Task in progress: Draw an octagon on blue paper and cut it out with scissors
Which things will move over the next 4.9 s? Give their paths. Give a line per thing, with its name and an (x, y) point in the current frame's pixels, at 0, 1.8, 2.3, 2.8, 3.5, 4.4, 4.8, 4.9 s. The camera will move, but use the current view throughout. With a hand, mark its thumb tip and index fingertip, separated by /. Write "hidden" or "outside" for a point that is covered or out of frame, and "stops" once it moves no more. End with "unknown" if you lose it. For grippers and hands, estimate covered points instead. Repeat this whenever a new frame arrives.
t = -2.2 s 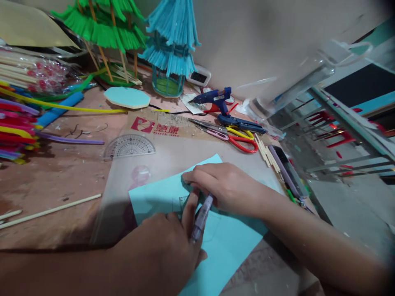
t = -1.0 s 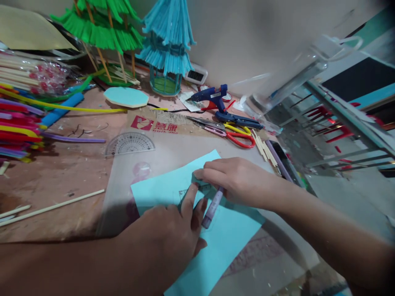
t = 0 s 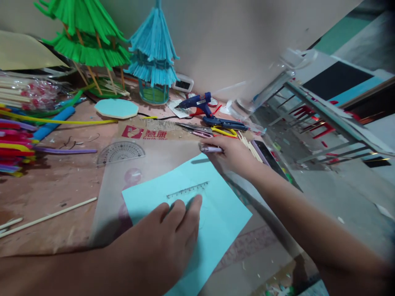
clear triangle ruler: (190, 196) hidden hidden (193, 186) stops
purple mechanical pencil: (211, 149) (237, 171) (241, 171) (243, 173) (244, 174) (244, 174) (238, 174) (237, 174)
right hand: (211, 151)/(202, 145) (229, 167)/(207, 178) (227, 167)/(206, 180) (228, 170)/(208, 181) (229, 168)/(207, 175) (225, 168)/(205, 175) stops

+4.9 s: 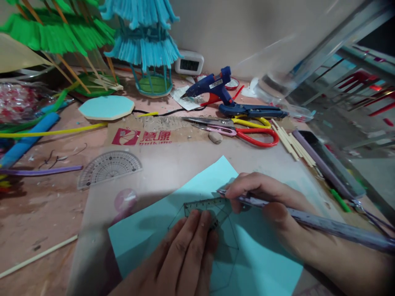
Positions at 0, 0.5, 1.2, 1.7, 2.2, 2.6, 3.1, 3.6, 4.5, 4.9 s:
clear triangle ruler: (209, 210) (210, 210) (209, 210) (208, 210) (208, 210) (207, 210) (195, 209) hidden hidden hidden
purple mechanical pencil: (301, 216) (302, 224) (304, 220) (284, 178) (284, 183) (280, 185) (266, 190) (262, 193) (248, 183) (243, 178)
left hand: (201, 272)/(212, 238) (208, 278)/(212, 235) (212, 287)/(212, 234) (205, 281)/(213, 237) (210, 288)/(216, 236) (207, 289)/(213, 237) (194, 274)/(209, 238) (217, 286)/(212, 233) (218, 291)/(213, 237) (221, 283)/(214, 232)
right hand: (266, 205)/(228, 198) (272, 216)/(232, 203) (262, 207)/(229, 201) (206, 181)/(231, 192) (209, 183)/(233, 193) (206, 185)/(230, 195) (187, 194)/(213, 199) (177, 207)/(206, 201) (175, 210)/(203, 200) (177, 215)/(202, 198)

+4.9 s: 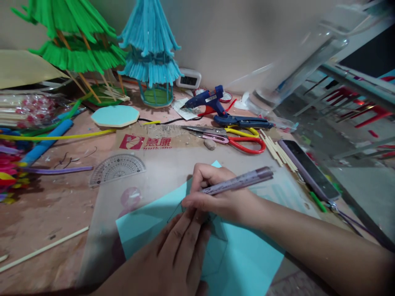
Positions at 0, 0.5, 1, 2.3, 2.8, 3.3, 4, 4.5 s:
light blue paper sheet: (210, 234) (210, 234) (210, 234) outside hidden hidden hidden hidden
clear triangle ruler: hidden (213, 233) (216, 249) hidden hidden hidden hidden hidden
purple mechanical pencil: (236, 183) (250, 149) (250, 149) (235, 184) (234, 182) (236, 187) (242, 195) (248, 248)
left hand: (212, 267)/(207, 226) outside/(207, 290) outside unknown
right hand: (177, 207)/(197, 195) (230, 143)/(201, 162) (277, 169)/(218, 162) (236, 210)/(221, 200) (237, 208)/(221, 196) (235, 201)/(219, 188) (244, 216)/(224, 191) (272, 281)/(244, 238)

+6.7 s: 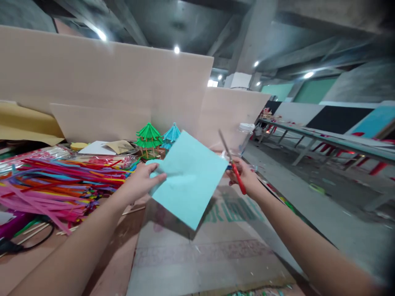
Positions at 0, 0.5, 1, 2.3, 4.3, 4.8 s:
light blue paper sheet: hidden (201, 188) (149, 134) (177, 149) (197, 171) (185, 157)
scissors with red and yellow handles: (233, 167) (240, 178) (215, 200) (214, 201) hidden (217, 200)
right hand: (224, 168)/(226, 161) (219, 179)/(219, 166) (208, 200)/(200, 194) (213, 203)/(204, 206) unknown

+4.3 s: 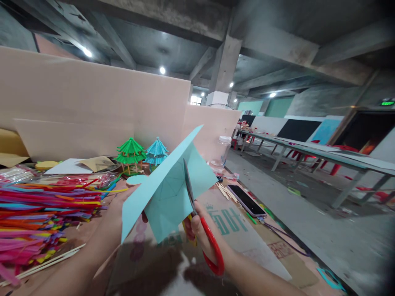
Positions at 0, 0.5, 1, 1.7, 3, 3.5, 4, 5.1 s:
light blue paper sheet: (170, 187) (157, 174) (157, 175) (157, 175) (158, 175) (158, 176) (158, 176) (154, 184)
left hand: (153, 194)/(146, 207) (149, 186)/(141, 217) (150, 186)/(137, 217) (150, 187)/(135, 218) (150, 187)/(139, 216) (150, 185)/(141, 215) (150, 186)/(140, 216) (141, 181)/(140, 189)

